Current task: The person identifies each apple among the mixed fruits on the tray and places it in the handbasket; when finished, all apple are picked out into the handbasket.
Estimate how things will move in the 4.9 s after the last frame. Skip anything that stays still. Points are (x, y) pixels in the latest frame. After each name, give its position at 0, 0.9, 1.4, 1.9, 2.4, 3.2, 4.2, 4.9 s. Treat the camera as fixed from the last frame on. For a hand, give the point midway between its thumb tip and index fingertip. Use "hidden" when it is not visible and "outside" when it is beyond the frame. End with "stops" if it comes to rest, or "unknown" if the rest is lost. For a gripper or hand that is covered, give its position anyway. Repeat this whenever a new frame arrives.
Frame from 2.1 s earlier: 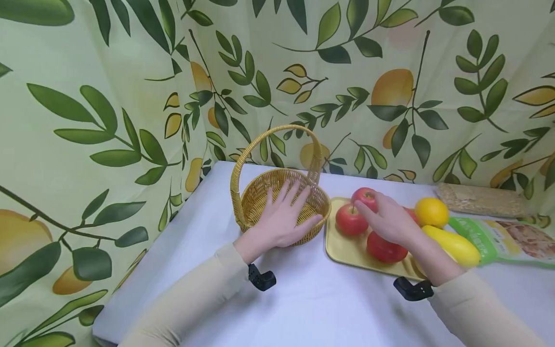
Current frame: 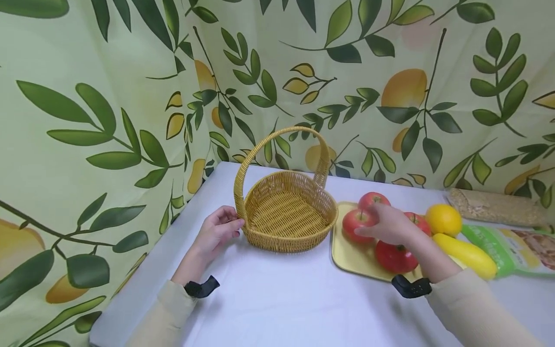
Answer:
red apple: (358, 226) (353, 225) (352, 223) (356, 216) (361, 206) (349, 194) (327, 192) (305, 190)
right hand: (364, 221) (359, 224) (354, 223) (359, 212) (367, 201) (354, 188) (332, 185) (309, 184)

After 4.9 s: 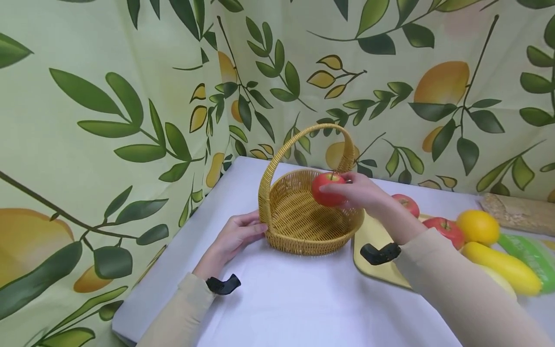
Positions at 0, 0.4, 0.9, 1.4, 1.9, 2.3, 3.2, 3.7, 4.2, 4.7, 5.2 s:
red apple: (329, 190) (325, 191) (323, 190) (322, 189) (318, 189) (314, 192) (309, 194) (309, 194) (308, 194) (306, 191) (306, 189)
right hand: (333, 183) (329, 185) (328, 184) (325, 187) (321, 187) (318, 189) (311, 190) unknown

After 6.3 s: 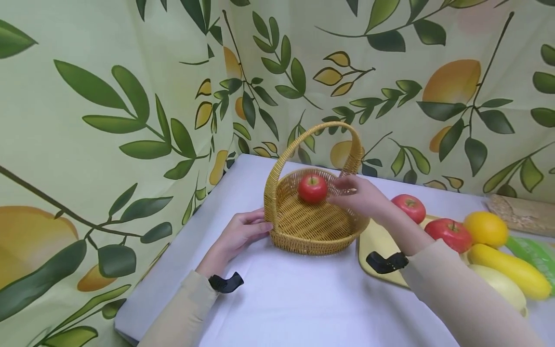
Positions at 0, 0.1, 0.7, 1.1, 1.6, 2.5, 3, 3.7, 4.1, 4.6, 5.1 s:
red apple: (434, 258) (434, 258) (434, 258) (434, 258) (434, 258) (434, 258) (434, 258) (429, 255) (424, 251) (420, 252) (417, 250)
right hand: (334, 191) (337, 192) (361, 203) (373, 213) (400, 220) (432, 235) (438, 256) (416, 251) (407, 247) (405, 245) (399, 243)

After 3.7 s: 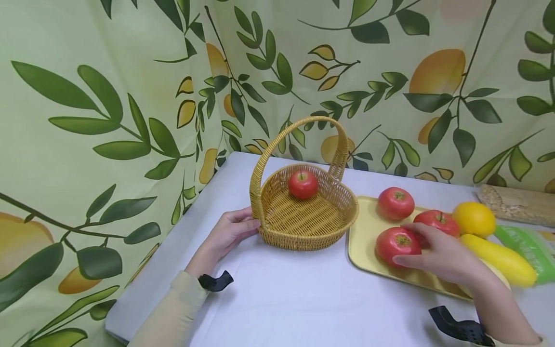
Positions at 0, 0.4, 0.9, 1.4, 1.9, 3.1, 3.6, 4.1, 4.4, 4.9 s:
red apple: (398, 248) (393, 244) (390, 244) (387, 243) (383, 242) (386, 236) (389, 229) (393, 210) (386, 205) (378, 204)
right hand: (403, 244) (394, 240) (392, 238) (387, 236) (383, 236) (386, 234) (397, 225) (401, 206) (394, 198) (389, 194)

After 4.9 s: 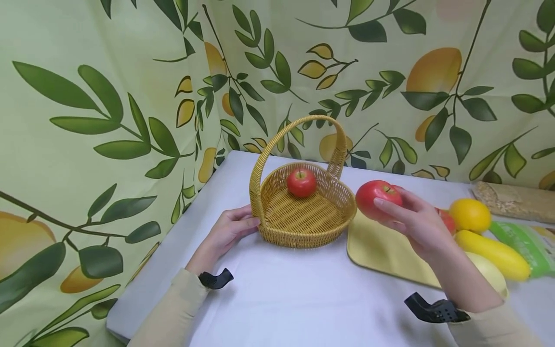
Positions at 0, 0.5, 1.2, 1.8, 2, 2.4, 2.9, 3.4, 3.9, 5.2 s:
red apple: (378, 200) (363, 195) (346, 196) (340, 193) (338, 193) (329, 191) (322, 195) (314, 200) (300, 199) (290, 203)
right hand: (387, 191) (371, 189) (352, 189) (346, 187) (343, 188) (332, 187) (326, 191) (318, 197) (305, 193) (291, 197)

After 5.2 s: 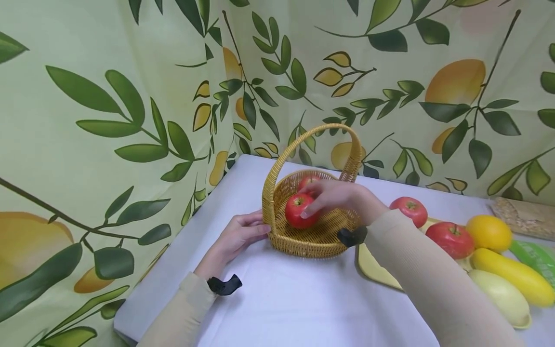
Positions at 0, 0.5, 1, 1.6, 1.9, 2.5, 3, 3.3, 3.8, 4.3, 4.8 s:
red apple: (302, 211) (301, 212) (297, 214) (292, 211) (291, 209) stops
right hand: (303, 204) (304, 206) (298, 207) (293, 206) (295, 203) (292, 199) (303, 195) (314, 196) (337, 202) (382, 206) (402, 207)

